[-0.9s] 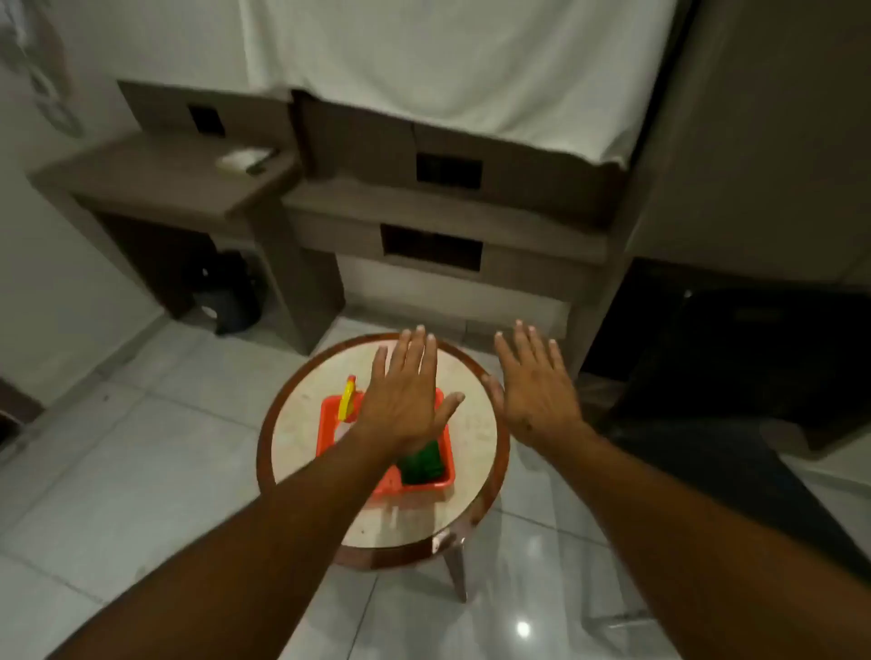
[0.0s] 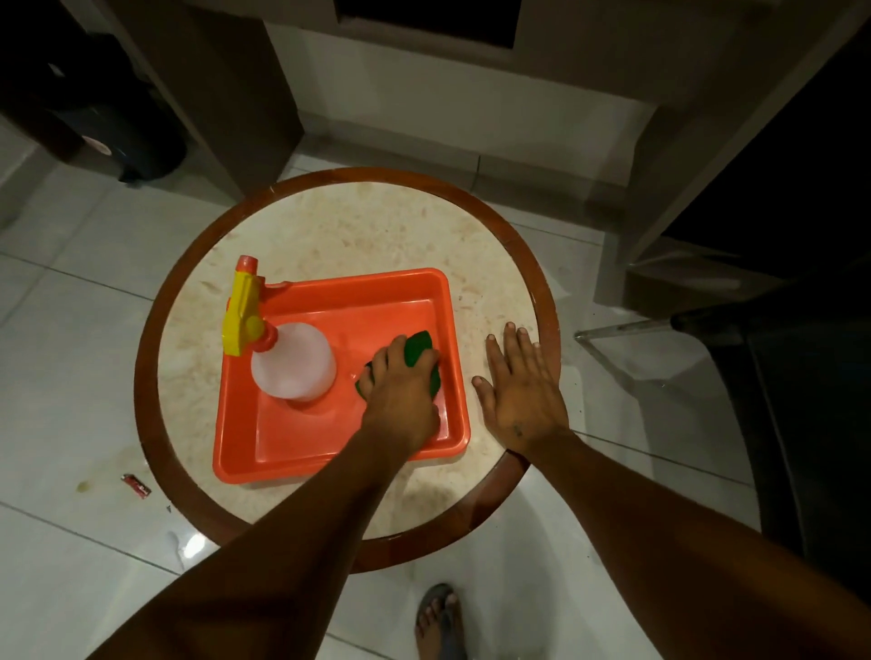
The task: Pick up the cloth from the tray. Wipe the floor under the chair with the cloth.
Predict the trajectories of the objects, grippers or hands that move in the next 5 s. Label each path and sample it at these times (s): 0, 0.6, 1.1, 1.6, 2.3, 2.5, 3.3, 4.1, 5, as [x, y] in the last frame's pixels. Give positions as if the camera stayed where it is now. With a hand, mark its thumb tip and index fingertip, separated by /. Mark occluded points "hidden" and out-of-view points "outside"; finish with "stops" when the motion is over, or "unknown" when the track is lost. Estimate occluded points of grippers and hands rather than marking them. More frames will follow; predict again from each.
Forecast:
green cloth: [408, 362] [664, 465] [675, 573] [745, 589] [699, 557] [644, 549] [698, 563] [656, 380] [649, 320]
left hand: [434, 403]/[437, 355] [660, 521]/[654, 455] [686, 572]/[682, 560] [735, 560]/[732, 556] [705, 550]/[669, 533] [653, 548]/[635, 540] [704, 553]/[680, 541] [649, 370]/[633, 357] [647, 309]/[626, 312]
right hand: [474, 378]/[493, 340] [722, 501]/[733, 441] [768, 517]/[787, 455] [766, 518]/[790, 455] [765, 521]/[790, 457] [767, 522]/[791, 459] [759, 519]/[785, 454] [709, 379]/[746, 330] [722, 386]/[751, 333]

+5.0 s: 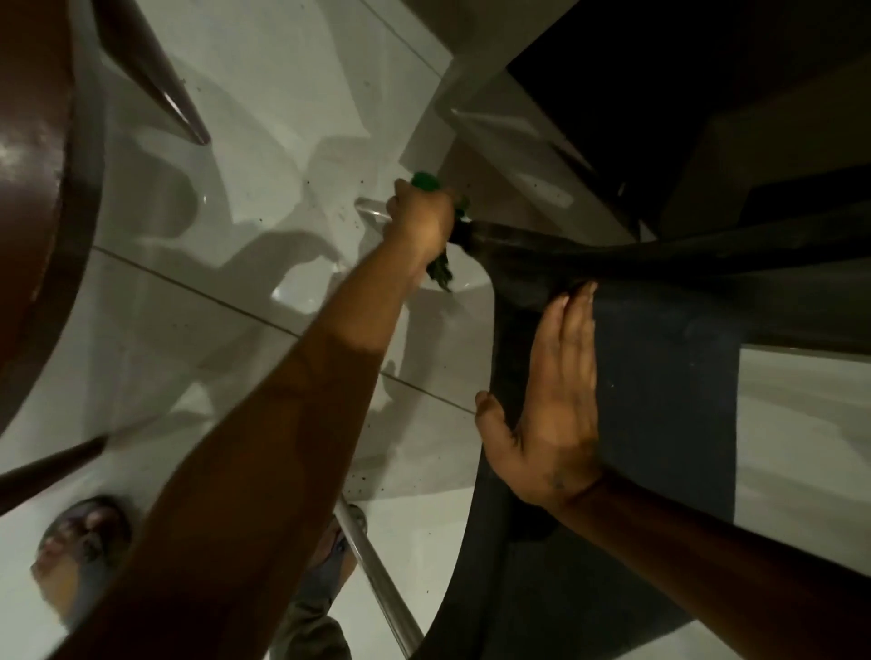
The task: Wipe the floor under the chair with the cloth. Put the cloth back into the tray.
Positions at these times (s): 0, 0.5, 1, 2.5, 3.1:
green cloth: [437, 218] [414, 221] [409, 204] hidden hidden
left hand: [445, 196]/[417, 191] [436, 209]/[433, 223] [415, 199]/[397, 189] unknown
right hand: [485, 383]/[563, 299] [488, 378]/[566, 300] [480, 376]/[561, 295] [208, 383]/[325, 152] unknown

